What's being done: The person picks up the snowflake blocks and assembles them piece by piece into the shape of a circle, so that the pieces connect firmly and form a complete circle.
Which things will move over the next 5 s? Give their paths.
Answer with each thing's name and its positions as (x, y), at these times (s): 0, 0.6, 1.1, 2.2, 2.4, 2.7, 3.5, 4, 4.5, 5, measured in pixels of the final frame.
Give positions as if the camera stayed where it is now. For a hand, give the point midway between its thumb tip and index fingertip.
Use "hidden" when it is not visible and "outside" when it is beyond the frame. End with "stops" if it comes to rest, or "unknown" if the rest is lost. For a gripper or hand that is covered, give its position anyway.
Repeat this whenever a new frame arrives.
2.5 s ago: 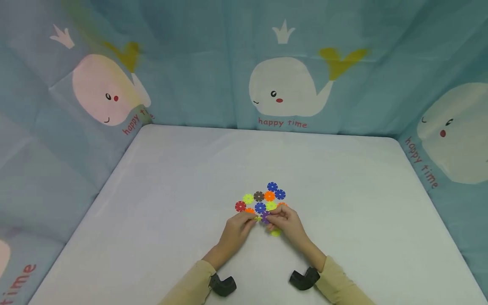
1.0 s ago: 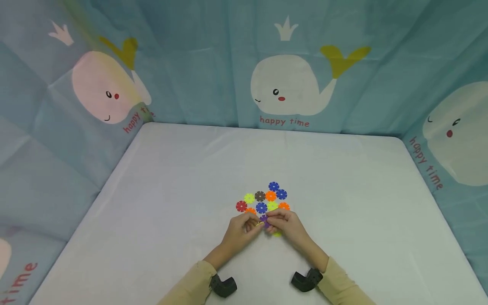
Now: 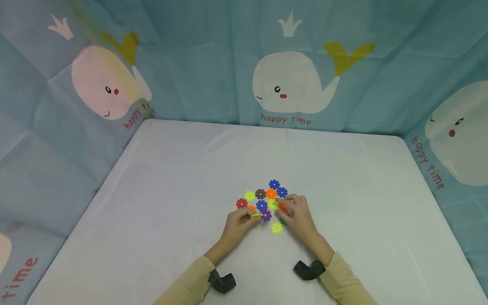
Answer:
yellow snowflake block: (257, 215) (256, 215) (255, 213) (254, 212) (255, 213) (256, 215) (259, 230) (250, 222) stops
yellow snowflake block: (273, 205) (272, 212) (273, 217) (274, 214) (274, 214) (274, 215) (272, 219) stops
right hand: (271, 209) (269, 217) (267, 218) (272, 218) (271, 219) (271, 220) (269, 220) (271, 213) (269, 214) (268, 218)

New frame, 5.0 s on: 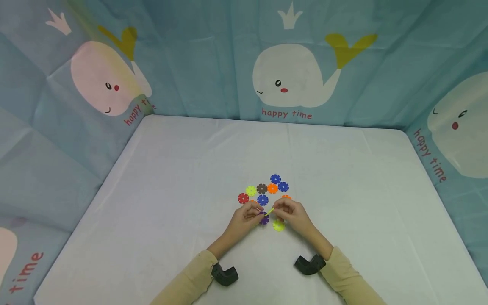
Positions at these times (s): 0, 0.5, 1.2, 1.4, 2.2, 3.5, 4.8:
yellow snowflake block: (251, 219) (251, 220) (247, 218) (248, 221) (252, 227) (254, 234) (254, 228)
green snowflake block: (285, 215) (285, 215) (285, 215) (285, 215) (287, 211) (273, 219) (274, 214)

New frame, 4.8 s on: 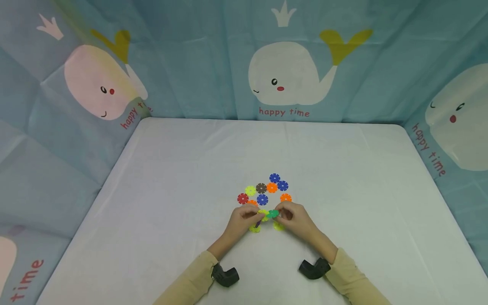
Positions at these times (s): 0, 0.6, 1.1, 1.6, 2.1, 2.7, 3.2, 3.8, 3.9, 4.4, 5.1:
yellow snowflake block: (255, 229) (252, 232) (254, 233) (251, 233) (252, 234) (254, 232) (256, 245) stops
purple snowflake block: (258, 224) (257, 226) (258, 225) (256, 226) (256, 226) (259, 225) (257, 235) stops
yellow snowflake block: (264, 215) (264, 217) (264, 217) (262, 217) (263, 218) (264, 215) (259, 225) (254, 229) stops
green snowflake block: (274, 213) (272, 215) (271, 214) (271, 216) (271, 216) (272, 212) (265, 218) (258, 219) (257, 218) (253, 215) (256, 219)
yellow snowflake block: (278, 226) (282, 218) (280, 211) (279, 212) (279, 213) (279, 208) (270, 211) (262, 211) (261, 210) (258, 206) (260, 210)
blue snowflake block: (262, 200) (262, 200) (262, 200) (262, 200) (262, 200) (262, 200) (262, 200) (262, 200) (262, 200) (264, 203) (271, 210)
left hand: (259, 217) (258, 219) (259, 219) (257, 221) (258, 221) (260, 218) (260, 213) (256, 213) stops
right hand: (270, 217) (273, 223) (278, 211) (277, 215) (276, 215) (275, 210) (270, 213) (265, 206) (264, 205) (259, 213) (262, 210)

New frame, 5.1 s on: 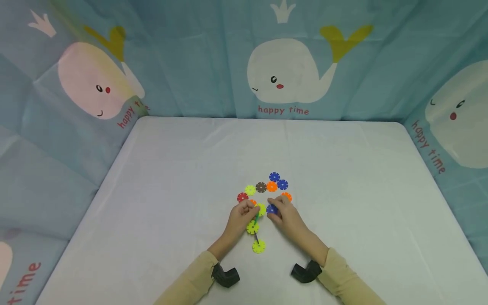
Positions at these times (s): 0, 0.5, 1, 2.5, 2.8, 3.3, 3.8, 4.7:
yellow snowflake block: (250, 190) (250, 190) (250, 190) (250, 190) (250, 190) (251, 187) (277, 195) (278, 203)
right hand: (262, 210) (269, 209) (267, 211) (268, 207) (262, 190) (246, 191) (272, 195) (275, 203)

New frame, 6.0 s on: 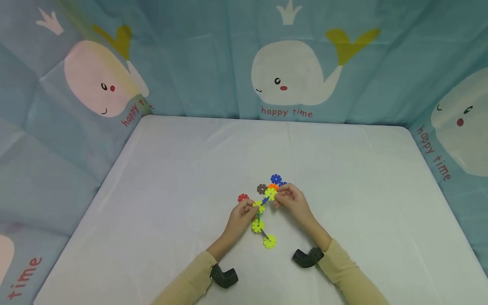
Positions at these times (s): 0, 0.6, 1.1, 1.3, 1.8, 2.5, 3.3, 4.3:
yellow snowflake block: (270, 241) (270, 244) (268, 248) (268, 250) (271, 248) (271, 250) (276, 255) (278, 256)
purple snowflake block: (264, 235) (263, 237) (263, 241) (262, 243) (265, 242) (265, 243) (267, 250) (269, 252)
yellow snowflake block: (258, 226) (256, 229) (256, 234) (255, 236) (258, 235) (258, 235) (259, 245) (260, 247)
green snowflake block: (259, 217) (258, 220) (257, 223) (256, 226) (258, 225) (257, 226) (256, 235) (257, 237)
yellow snowflake block: (259, 207) (259, 210) (258, 213) (257, 215) (259, 216) (258, 217) (254, 225) (254, 227)
blue snowflake block: (265, 201) (265, 204) (264, 207) (263, 209) (264, 208) (262, 208) (258, 217) (256, 217)
yellow snowflake block: (271, 194) (271, 198) (270, 201) (269, 203) (271, 202) (267, 200) (263, 208) (260, 208)
blue snowflake block: (283, 184) (283, 184) (283, 184) (283, 187) (286, 188) (278, 200) (272, 206) (268, 204)
right hand: (271, 195) (279, 194) (279, 192) (278, 192) (280, 188) (275, 202) (270, 209) (282, 201)

